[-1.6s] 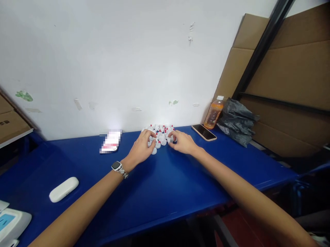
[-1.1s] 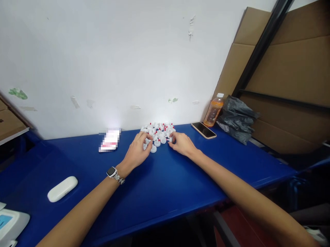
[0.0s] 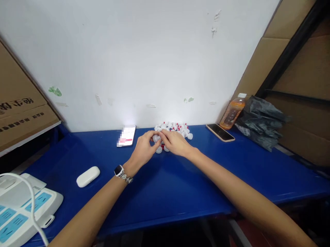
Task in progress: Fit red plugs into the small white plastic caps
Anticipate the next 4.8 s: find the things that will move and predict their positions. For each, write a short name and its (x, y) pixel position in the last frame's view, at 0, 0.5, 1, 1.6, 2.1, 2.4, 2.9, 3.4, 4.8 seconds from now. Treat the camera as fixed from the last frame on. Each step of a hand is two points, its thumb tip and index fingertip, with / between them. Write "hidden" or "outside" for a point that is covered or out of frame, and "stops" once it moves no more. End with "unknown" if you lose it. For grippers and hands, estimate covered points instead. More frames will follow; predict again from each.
small white plastic cap: (156, 139) (147, 135) (156, 142) (158, 144) hidden hidden hidden hidden hidden
small white plastic cap: hidden hidden hidden hidden hidden hidden (178, 137) (176, 138) (158, 140)
left hand: (160, 140)/(161, 135) (153, 133)/(157, 135) (160, 145)/(160, 132) (166, 149)/(165, 136) (167, 143)/(166, 139) (168, 144)/(167, 140) (167, 146)/(167, 143) (174, 142)/(171, 137) (161, 144)/(163, 139)
right hand: (160, 135)/(162, 140) (169, 129)/(175, 137) (165, 133)/(165, 135) (176, 147)/(175, 148) (179, 142)/(178, 141) (178, 147)/(176, 145) (178, 141)/(178, 136) (178, 137)/(178, 135) (161, 135)/(167, 142)

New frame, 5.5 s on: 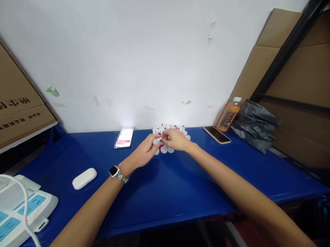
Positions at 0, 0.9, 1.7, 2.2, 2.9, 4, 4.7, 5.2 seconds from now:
small white plastic cap: hidden hidden hidden hidden (175, 137) (156, 151) (143, 147) (148, 150)
left hand: (160, 143)/(162, 137) (171, 151)/(170, 142) (163, 144)/(164, 142) (166, 148)/(166, 144) (167, 148)/(167, 146) (161, 151)/(161, 153) (154, 154)/(147, 158) (158, 151)/(150, 156)
right hand: (162, 140)/(164, 141) (178, 142)/(179, 143) (176, 134)/(178, 135) (181, 132)/(182, 135) (178, 136)/(179, 137) (156, 143)/(163, 152) (174, 130)/(175, 140) (160, 136)/(160, 138)

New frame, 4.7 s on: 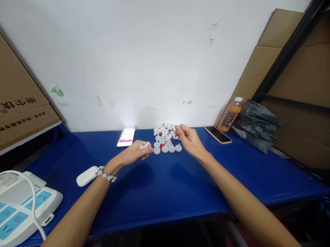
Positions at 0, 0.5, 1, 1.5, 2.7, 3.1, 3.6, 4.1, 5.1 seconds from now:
small white plastic cap: (144, 146) (149, 149) (166, 147) (163, 138) hidden hidden hidden hidden hidden
small white plastic cap: hidden hidden hidden hidden (168, 132) (163, 147) (159, 154) (160, 150) (147, 148)
small red plug: hidden (159, 134) (169, 144) hidden hidden hidden hidden hidden hidden
left hand: (155, 152)/(148, 156) (158, 150)/(151, 155) (171, 152)/(169, 146) (167, 139)/(165, 140) (159, 139)/(157, 137) (167, 149)/(170, 144) (162, 154)/(161, 159) (163, 148)/(160, 149) (154, 150)/(144, 154)
right hand: (175, 129)/(175, 139) (161, 135)/(161, 137) (170, 145)/(169, 146) (178, 138)/(177, 139) (169, 135)/(172, 135) (164, 144)/(167, 150) (161, 152)/(168, 160) (164, 145)/(168, 153) (161, 136)/(168, 141)

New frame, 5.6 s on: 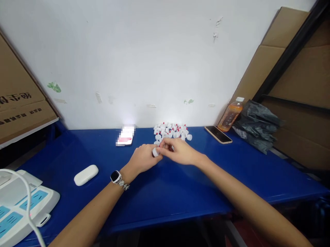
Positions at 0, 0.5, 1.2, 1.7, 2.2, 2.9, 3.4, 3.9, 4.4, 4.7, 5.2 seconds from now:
small white plastic cap: (155, 152) (159, 146) hidden hidden hidden hidden hidden hidden hidden hidden hidden
small white plastic cap: hidden hidden hidden (170, 130) (161, 147) (145, 138) (150, 144) (157, 149) hidden hidden hidden
left hand: (161, 153)/(157, 157) (167, 148)/(161, 147) (166, 150)/(161, 153) (164, 146)/(159, 148) (166, 149)/(164, 147) (151, 139)/(151, 142) (157, 147)/(155, 146) (162, 152)/(161, 145) (148, 145)/(150, 142) (153, 142)/(154, 144) (162, 137)/(163, 138)
right hand: (159, 148)/(163, 151) (175, 133)/(177, 135) (171, 131)/(172, 129) (173, 127)/(174, 128) (165, 143)/(168, 147) (186, 125)/(189, 136) (158, 135)/(168, 140) (160, 146)/(164, 151) (166, 139)/(171, 146) (168, 137)/(172, 145) (172, 133)/(175, 141)

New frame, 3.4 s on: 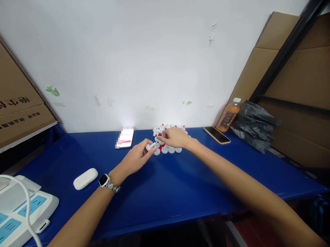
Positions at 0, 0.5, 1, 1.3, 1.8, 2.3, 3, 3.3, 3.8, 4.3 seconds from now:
small white plastic cap: (150, 146) (156, 151) hidden hidden hidden hidden hidden hidden hidden hidden
left hand: (156, 148)/(154, 148) (161, 154)/(160, 147) (147, 147)/(149, 144) (152, 143)/(153, 145) (161, 139)/(162, 140) (149, 136)/(151, 134) (154, 137)/(153, 138) (163, 141)/(163, 142) (169, 151)/(170, 141) (160, 137)/(156, 129)
right hand: (157, 137)/(167, 141) (159, 148)/(163, 152) (165, 141)/(170, 148) (167, 139)/(171, 146) (170, 135)/(174, 142) (169, 138)/(174, 145) (171, 136)/(175, 143) (171, 136)/(175, 143) (167, 142)/(172, 148) (161, 132)/(163, 134)

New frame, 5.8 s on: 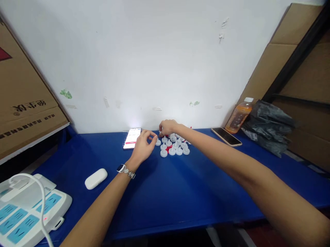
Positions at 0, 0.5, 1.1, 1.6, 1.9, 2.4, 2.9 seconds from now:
small white plastic cap: hidden (166, 140) (168, 145) (170, 147) (172, 148) (159, 142) (163, 147)
left hand: (157, 136)/(157, 138) (167, 145)/(170, 134) (171, 148)/(173, 141) (173, 150)/(175, 145) (174, 152)/(173, 151) (165, 144)/(164, 140) (169, 150)/(168, 145)
right hand: (160, 138)/(161, 132) (166, 136)/(178, 139) (177, 139)/(179, 149) (174, 145)/(179, 152) (179, 140)/(184, 149) (174, 139)/(178, 144) (171, 137)/(176, 144)

